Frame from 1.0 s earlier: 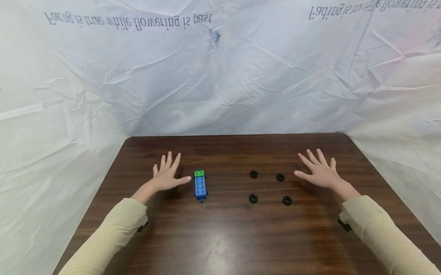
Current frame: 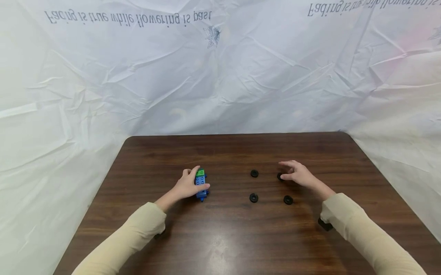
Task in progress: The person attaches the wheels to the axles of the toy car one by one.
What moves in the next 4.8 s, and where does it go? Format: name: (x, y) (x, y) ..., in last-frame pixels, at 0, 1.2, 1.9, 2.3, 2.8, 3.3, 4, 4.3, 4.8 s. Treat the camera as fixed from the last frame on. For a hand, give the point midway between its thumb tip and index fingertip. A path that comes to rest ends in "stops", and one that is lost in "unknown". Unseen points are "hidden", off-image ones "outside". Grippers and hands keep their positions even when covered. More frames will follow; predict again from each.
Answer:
blue and green toy car: (201, 185) (202, 185) (197, 179) (196, 179) (198, 182) (201, 183) (207, 188) (209, 189) (213, 191)
black toy wheel: (280, 176) (281, 176) (280, 174) (280, 175) (281, 175) (279, 169) (262, 170) (254, 172) (243, 172)
left hand: (204, 176) (205, 178) (198, 172) (196, 173) (197, 176) (200, 177) (208, 181) (211, 182) (215, 184)
right hand: (283, 170) (282, 177) (280, 175) (281, 175) (282, 175) (279, 168) (262, 170) (254, 174) (243, 175)

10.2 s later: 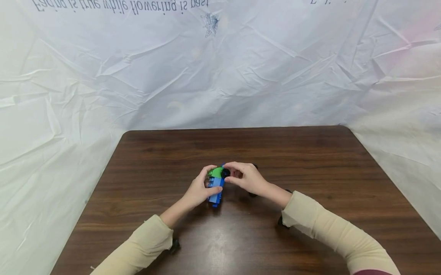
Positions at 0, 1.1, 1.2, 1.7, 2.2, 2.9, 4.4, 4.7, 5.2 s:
black toy wheel: (226, 173) (224, 175) (224, 174) (224, 176) (224, 176) (223, 174) (218, 176) stops
right hand: (225, 175) (223, 176) (223, 176) (223, 179) (222, 178) (222, 175) (236, 176) (245, 174) (263, 176)

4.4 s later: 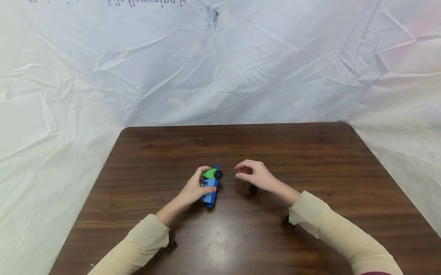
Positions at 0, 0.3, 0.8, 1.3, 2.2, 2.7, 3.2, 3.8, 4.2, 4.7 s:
black toy wheel: (287, 190) (287, 190) (287, 190) (287, 190) (287, 190) (288, 190) (286, 186) (277, 178) (268, 178) (252, 180)
right hand: (237, 174) (246, 172) (264, 174) (281, 184) (288, 193) (288, 192) (288, 187) (278, 180) (267, 179) (251, 183)

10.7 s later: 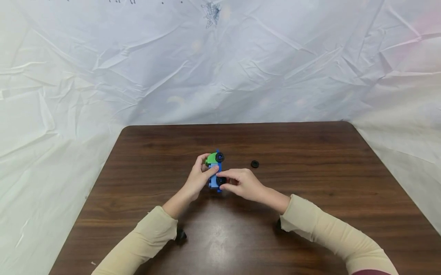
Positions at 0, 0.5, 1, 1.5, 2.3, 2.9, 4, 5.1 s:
blue and green toy car: (214, 171) (214, 171) (213, 171) (212, 170) (212, 169) (213, 171) (215, 171) (219, 180)
black toy wheel: (219, 157) (219, 158) (218, 158) (217, 157) (216, 156) (217, 158) (220, 159) (231, 175)
black toy wheel: (221, 181) (221, 182) (220, 181) (220, 180) (220, 179) (220, 182) (223, 182) (219, 195)
left hand: (216, 161) (215, 162) (214, 162) (213, 161) (211, 161) (213, 162) (215, 163) (222, 173)
right hand: (220, 183) (219, 184) (219, 183) (218, 181) (218, 180) (219, 185) (220, 185) (234, 168)

